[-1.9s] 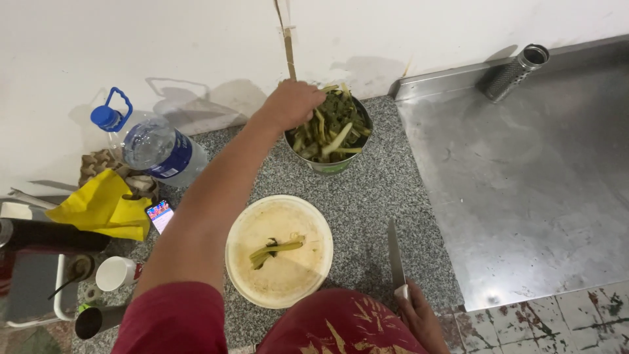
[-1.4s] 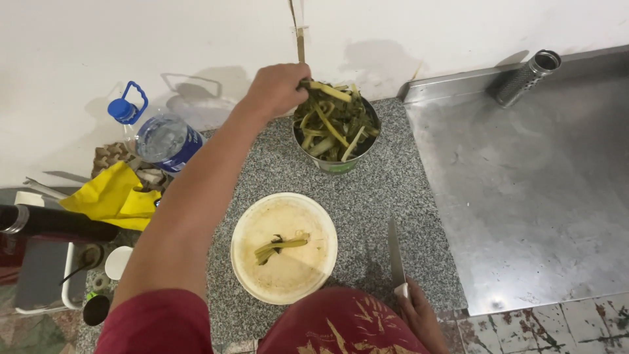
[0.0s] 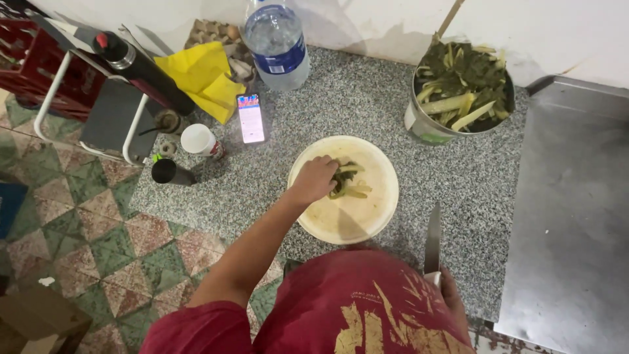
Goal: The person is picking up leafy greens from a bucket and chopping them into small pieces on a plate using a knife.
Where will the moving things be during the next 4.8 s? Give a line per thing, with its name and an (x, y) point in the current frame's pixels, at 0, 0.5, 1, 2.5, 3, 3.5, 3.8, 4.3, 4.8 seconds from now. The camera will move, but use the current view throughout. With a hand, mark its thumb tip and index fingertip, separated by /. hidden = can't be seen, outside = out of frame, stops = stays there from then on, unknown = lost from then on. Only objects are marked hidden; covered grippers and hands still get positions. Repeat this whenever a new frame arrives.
kitchen knife with white handle: hidden (422, 248) (386, 220) (365, 204) (360, 195) (357, 190) (355, 196) (357, 195) (354, 190)
handful of leafy greens: (344, 178) (352, 185) (341, 185) (339, 191) stops
left hand: (337, 182)/(336, 168) (344, 194)/(352, 178) (341, 205)/(354, 189) (336, 203)/(352, 193) (335, 206)/(351, 194) (337, 206)/(351, 196) (337, 206)/(349, 197) stops

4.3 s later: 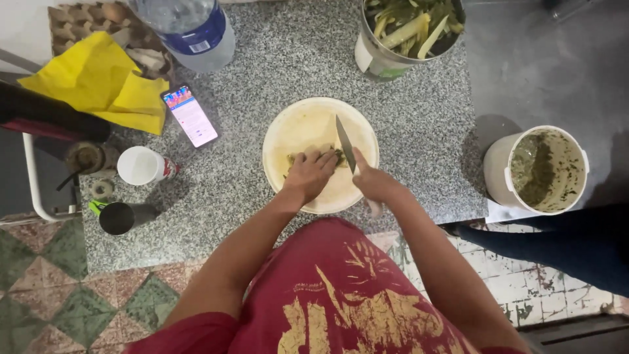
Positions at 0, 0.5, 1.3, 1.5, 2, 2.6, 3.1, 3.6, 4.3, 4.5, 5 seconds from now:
kitchen knife with white handle: (350, 155) (346, 151) (337, 148) (339, 148) (337, 148) (337, 150) (330, 148) (335, 152) stops
left hand: (330, 173)/(336, 160) (327, 173)/(336, 163) (328, 171)/(330, 164) (327, 170)/(329, 163) (327, 170)/(328, 163) (329, 164)/(327, 155) (328, 164)/(322, 162) (325, 163)/(322, 156) (323, 161)/(321, 158) (324, 162)/(321, 159) (324, 171)/(323, 162)
right hand: (351, 182)/(352, 149) (349, 180)/(351, 146) (341, 188)/(344, 157) (344, 186)/(345, 146) (342, 178)/(342, 146) (341, 179)/(341, 146) (332, 188)/(336, 155) (338, 183)/(336, 146) (346, 185)/(345, 150) (343, 193)/(343, 161) (339, 185)/(342, 153)

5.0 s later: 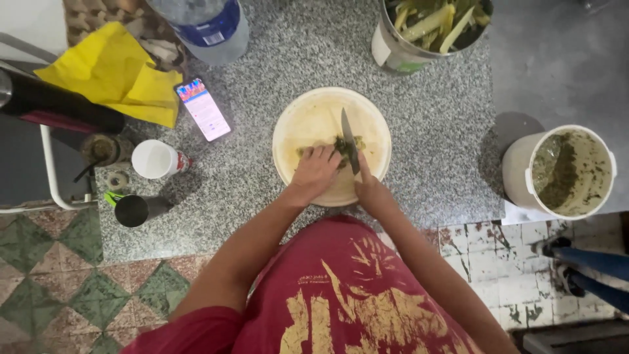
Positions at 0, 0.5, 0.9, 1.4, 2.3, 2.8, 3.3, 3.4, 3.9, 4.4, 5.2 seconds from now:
kitchen knife with white handle: (351, 146) (355, 143) (349, 142) (342, 132) (339, 143) (338, 145) (337, 147) (337, 151) (339, 154) (357, 151) (342, 155)
left hand: (338, 167)/(336, 158) (332, 151)/(328, 143) (332, 153)/(332, 135) (332, 164)/(333, 139) (332, 164)/(332, 140) (331, 163)/(332, 138) (332, 164)/(330, 137) (332, 165)/(330, 137) (336, 180)/(331, 140) (325, 173)/(335, 146) (335, 179)/(331, 142)
right hand: (353, 183)/(357, 150) (361, 183)/(363, 151) (357, 182)/(358, 149) (350, 169)/(349, 141) (348, 182)/(344, 147) (346, 182)/(345, 145) (342, 185)/(343, 148) (342, 191)/(342, 155) (351, 192)/(349, 159) (360, 191)/(366, 158) (350, 199)/(349, 163)

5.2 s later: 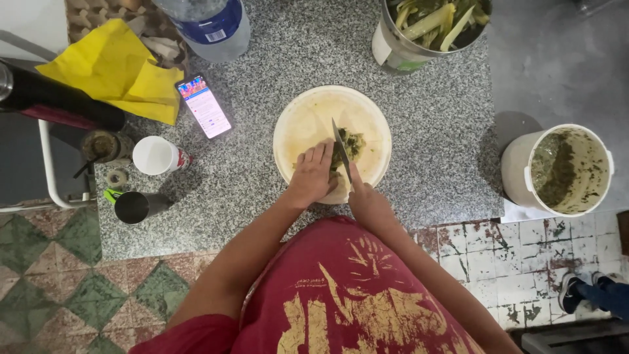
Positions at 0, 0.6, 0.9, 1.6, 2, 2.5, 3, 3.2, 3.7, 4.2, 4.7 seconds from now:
kitchen knife with white handle: (343, 153) (344, 144) (341, 150) (334, 142) (338, 153) (337, 150) (337, 142) (334, 151) (336, 148) (324, 141) (346, 134)
left hand: (336, 178)/(332, 141) (333, 174)/(331, 144) (335, 168)/(332, 147) (335, 168)/(333, 150) (336, 169)/(332, 152) (335, 167)/(329, 153) stops
right hand: (351, 197)/(351, 161) (349, 186)/(349, 152) (349, 194)/(348, 160) (350, 184)/(343, 157) (347, 196)/(347, 163) (347, 193)/(346, 159) (344, 186)/(345, 153) (345, 199)/(337, 170) (345, 192)/(346, 158) (343, 181)/(335, 153) (354, 173)/(355, 143)

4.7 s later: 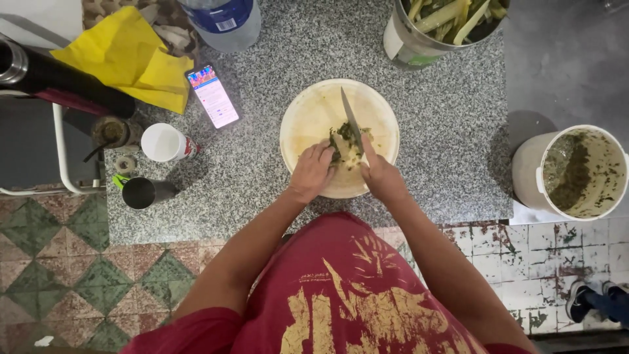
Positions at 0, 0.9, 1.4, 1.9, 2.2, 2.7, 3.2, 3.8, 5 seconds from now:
kitchen knife with white handle: (354, 126) (363, 135) (371, 136) (351, 138) (346, 137) (339, 134) (335, 131) stops
left hand: (334, 167)/(334, 148) (332, 165)/(333, 146) (337, 162)/(333, 142) (329, 152)/(328, 125) (335, 155)/(329, 123) (329, 156)/(328, 133) stops
right hand: (360, 165)/(362, 136) (368, 177)/(370, 145) (373, 178)/(379, 146) (360, 183)/(361, 149) (355, 182)/(356, 147) (351, 183)/(349, 145) (346, 179)/(335, 154) (344, 178)/(345, 141) (342, 179)/(336, 155)

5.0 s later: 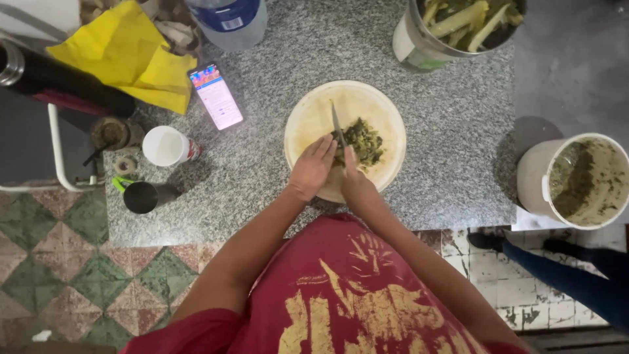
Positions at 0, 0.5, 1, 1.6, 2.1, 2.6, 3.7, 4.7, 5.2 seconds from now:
kitchen knife with white handle: (340, 136) (359, 130) (370, 154) (371, 155) (368, 158) (367, 159) (370, 164) (370, 177) (397, 188)
handful of leafy greens: (358, 144) (366, 136) (354, 146) (352, 144) (353, 145) (354, 146) (354, 146) (355, 150) (373, 148)
left hand: (333, 159)/(336, 142) (339, 164)/(341, 138) (326, 169)/(330, 138) (323, 168)/(329, 137) (322, 169)/(328, 138) (325, 169)/(330, 138) (324, 168)/(329, 138) (332, 173)/(339, 145) (362, 167)/(365, 140)
right hand: (349, 186)/(343, 161) (367, 180)/(365, 148) (374, 201)/(375, 164) (375, 203)/(375, 166) (373, 203)/(372, 169) (371, 207)/(373, 172) (374, 212)/(375, 174) (369, 214)/(368, 173) (385, 222)/(391, 182)

